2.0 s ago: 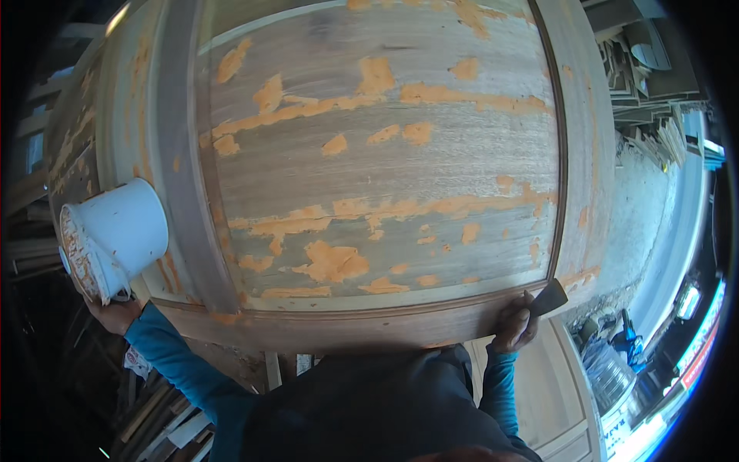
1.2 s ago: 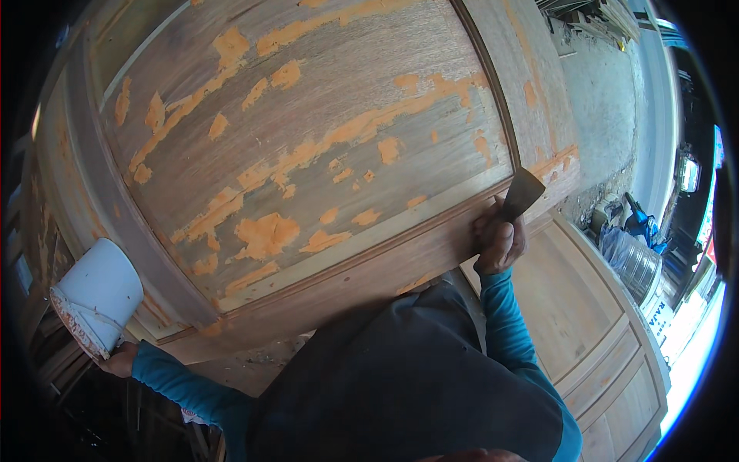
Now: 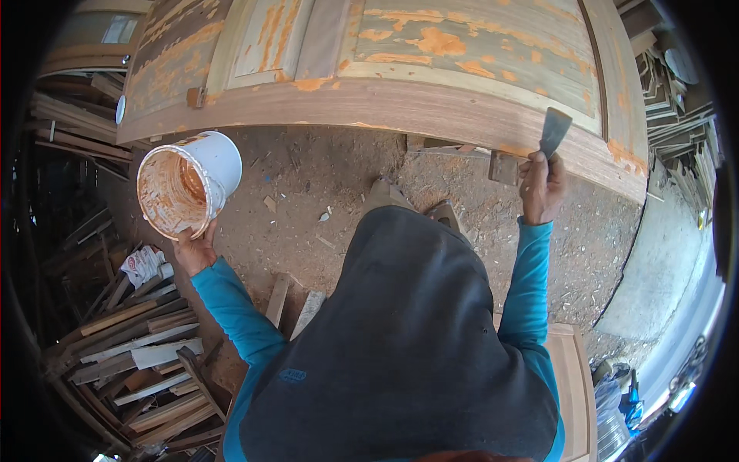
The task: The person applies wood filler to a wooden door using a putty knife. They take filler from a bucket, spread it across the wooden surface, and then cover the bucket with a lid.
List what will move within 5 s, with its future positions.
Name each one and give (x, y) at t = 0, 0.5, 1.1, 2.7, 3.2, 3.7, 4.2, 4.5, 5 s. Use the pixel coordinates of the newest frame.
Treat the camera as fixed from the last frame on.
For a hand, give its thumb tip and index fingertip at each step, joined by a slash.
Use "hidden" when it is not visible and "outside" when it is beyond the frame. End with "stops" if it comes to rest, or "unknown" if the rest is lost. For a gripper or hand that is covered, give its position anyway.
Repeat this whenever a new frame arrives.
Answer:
white plastic bucket of wood filler: (187, 185) (246, 209) (231, 210) (148, 132) (159, 133) (158, 136) (156, 135) (143, 118) (130, 110)
metal putty knife: (550, 140) (402, 132) (310, 125) (250, 82) (312, 7) (317, 12) (304, 16) (237, 36) (150, 106)
left hand: (187, 227)/(175, 214) (239, 238)/(232, 225) (223, 238)/(216, 224) (122, 149)/(120, 141) (129, 152)/(135, 149) (126, 155)/(135, 150) (124, 152)/(135, 147) (117, 136)/(123, 128) (124, 127)/(123, 115)
right hand: (540, 153)/(535, 148) (400, 145)/(398, 160) (308, 132)/(313, 150) (246, 92)/(255, 90) (320, 15)/(313, 5) (328, 12)/(317, 5) (312, 18)/(307, 12) (237, 37)/(243, 40) (156, 105)/(157, 100)

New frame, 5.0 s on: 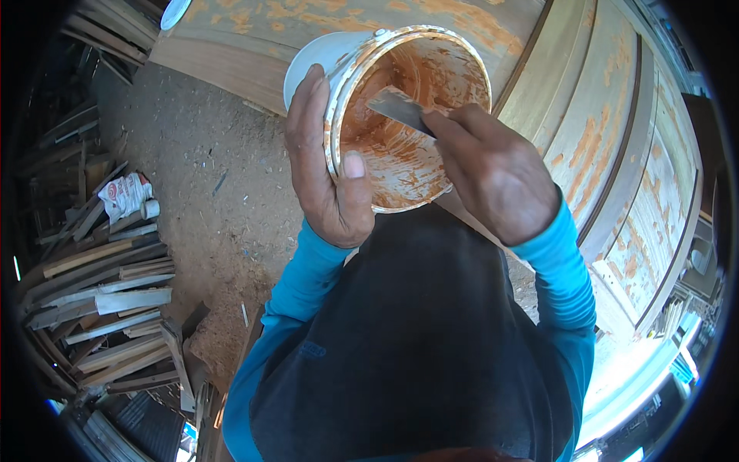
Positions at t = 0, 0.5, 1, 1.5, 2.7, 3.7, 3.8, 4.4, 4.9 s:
white plastic bucket of wood filler: (393, 115) (391, 113) (405, 111) (355, 95) (270, 107) (253, 119) (255, 120) (257, 117) (272, 112)
metal putty knife: (408, 114) (378, 107) (388, 105) (402, 102) (624, 104) (625, 80) (623, 79) (621, 74) (606, 88)
left hand: (350, 155)/(320, 80) (345, 170)/(316, 93) (349, 160)/(327, 79) (306, 124)/(295, 58) (191, 100)/(207, 91) (179, 112)/(190, 109) (180, 112)/(192, 110) (181, 110)/(194, 107) (186, 112)/(197, 106)
right hand: (454, 153)/(446, 130) (391, 141)/(393, 138) (383, 147)/(387, 152) (444, 133)/(427, 133) (627, 113)/(621, 105) (631, 93)/(629, 83) (629, 93)/(628, 82) (627, 88)/(622, 77) (611, 100)/(608, 95)

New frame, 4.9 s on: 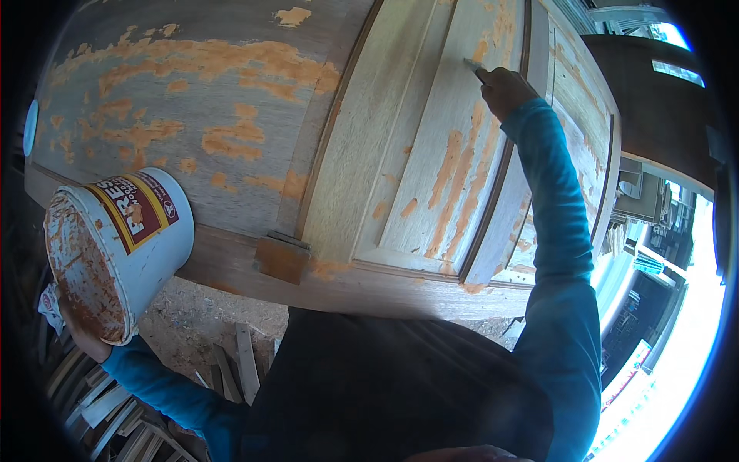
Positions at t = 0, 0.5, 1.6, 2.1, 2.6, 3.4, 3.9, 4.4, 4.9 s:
white plastic bucket of wood filler: (119, 248) (119, 236) (107, 231) (102, 230) (100, 229) (99, 228) (106, 216) (111, 235) (125, 311)
metal putty knife: (478, 72) (503, 99) (487, 164) (490, 145) (492, 143) (457, 219) (468, 221) (408, 257) (387, 276)
left hand: (60, 296)/(65, 273) (58, 284)/(66, 257) (53, 282)/(58, 259) (50, 278)/(55, 256) (49, 280)/(55, 258) (50, 280)/(55, 258) (54, 269)/(62, 246) (94, 318)/(90, 291) (126, 378)/(114, 361)
right hand: (486, 85)/(483, 78) (516, 118)/(505, 97) (505, 173)/(485, 154) (507, 164)/(495, 147) (510, 166)/(500, 146) (477, 232)/(465, 215) (487, 234)/(473, 218) (420, 277)/(413, 251) (376, 290)/(374, 268)

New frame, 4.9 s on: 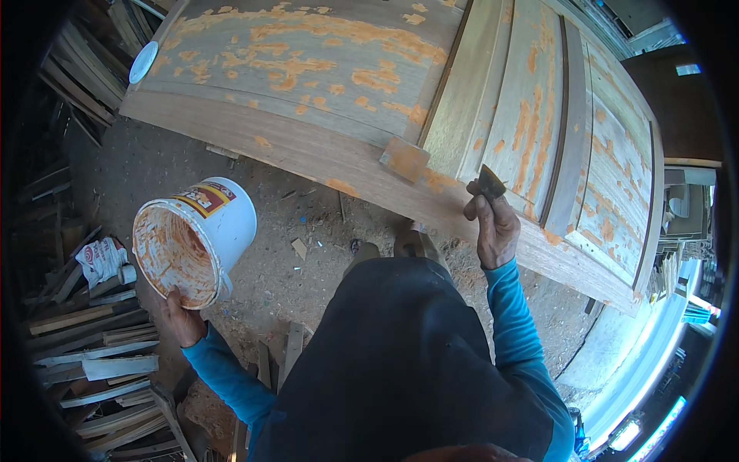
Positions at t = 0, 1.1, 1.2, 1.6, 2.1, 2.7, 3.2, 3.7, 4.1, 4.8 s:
white plastic bucket of wood filler: (194, 240) (197, 128) (199, 121) (193, 120) (220, 61) stops
metal putty knife: (486, 188) (478, 109) (468, 108) (457, 98) (468, 87) (463, 89) (453, 88) (446, 82) (459, 98) (442, 224)
left hand: (169, 287)/(162, 272) (162, 147)/(156, 134) (165, 130)/(160, 123) (141, 95)/(132, 100) (378, 36)/(359, 17) (382, 25)/(372, 8) (378, 26)/(371, 7) (376, 27)/(368, 8) (377, 26)/(367, 6) (359, 80)/(351, 40)
right hand: (478, 197)/(474, 186) (475, 122)/(468, 119) (473, 121)/(465, 118) (459, 107)/(454, 97) (469, 96)/(468, 96) (465, 101)/(467, 101) (454, 103)/(458, 99) (449, 98)/(449, 97) (460, 115)/(460, 118) (428, 225)/(438, 216)

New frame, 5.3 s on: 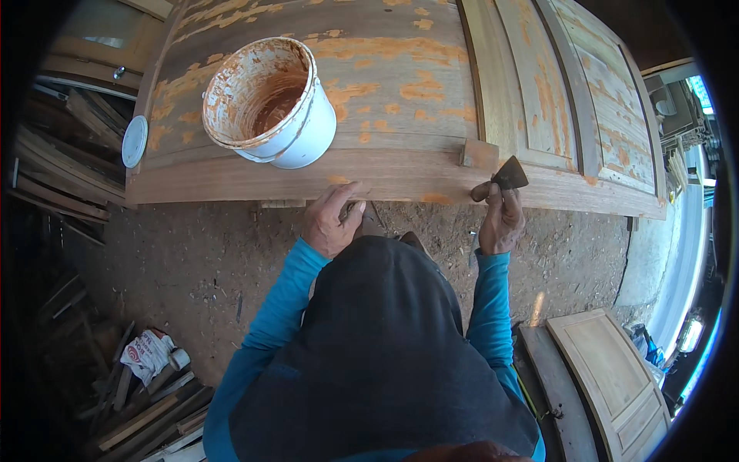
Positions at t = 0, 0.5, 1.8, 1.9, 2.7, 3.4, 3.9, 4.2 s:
white plastic bucket of wood filler: (270, 104) (270, 104) (194, 137) (169, 143) (138, 147) (147, 153) (148, 158) (150, 164)
metal putty knife: (503, 179) (524, 178) (368, 166) (346, 164) (344, 160) (348, 136) (364, 106) (348, 107)
left hand: (362, 208)/(361, 184) (458, 224)/(463, 202) (158, 153)/(150, 127) (139, 161)/(126, 140) (114, 179)/(97, 168) (114, 185)/(97, 176) (109, 187)/(94, 175) (114, 191)/(101, 180)
right hand: (499, 191)/(492, 187) (518, 189)/(511, 185) (360, 174)/(360, 165) (343, 174)/(343, 169) (344, 176)/(344, 168) (353, 152)/(358, 146) (370, 123)/(375, 118) (353, 127)/(356, 123)

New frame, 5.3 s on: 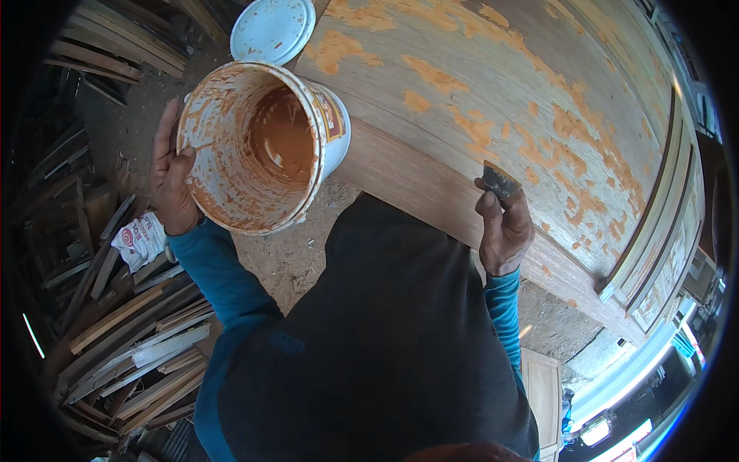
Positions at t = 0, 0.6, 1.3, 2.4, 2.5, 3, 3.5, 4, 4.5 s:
white plastic bucket of wood filler: (261, 146) (256, 143) (251, 156) (248, 127) (245, 138) (235, 151) (227, 138) (227, 146) (234, 147)
metal putty knife: (498, 185) (455, 144) (418, 110) (431, 124) (429, 116) (433, 114) (444, 107) (426, 132) (471, 197)
left hand: (189, 149)/(169, 107) (186, 142)/(183, 107) (179, 155)/(183, 118) (178, 125)/(175, 88) (176, 128)/(174, 93) (174, 128)/(192, 92) (174, 120)/(210, 85) (175, 120)/(216, 82) (181, 115)/(204, 78)
right hand: (490, 193)/(489, 182) (446, 164)/(449, 144) (426, 131)/(430, 83) (438, 155)/(442, 127) (434, 148)/(439, 122) (426, 134)/(442, 113) (436, 129)/(450, 112) (419, 151)/(433, 135) (456, 203)/(463, 189)

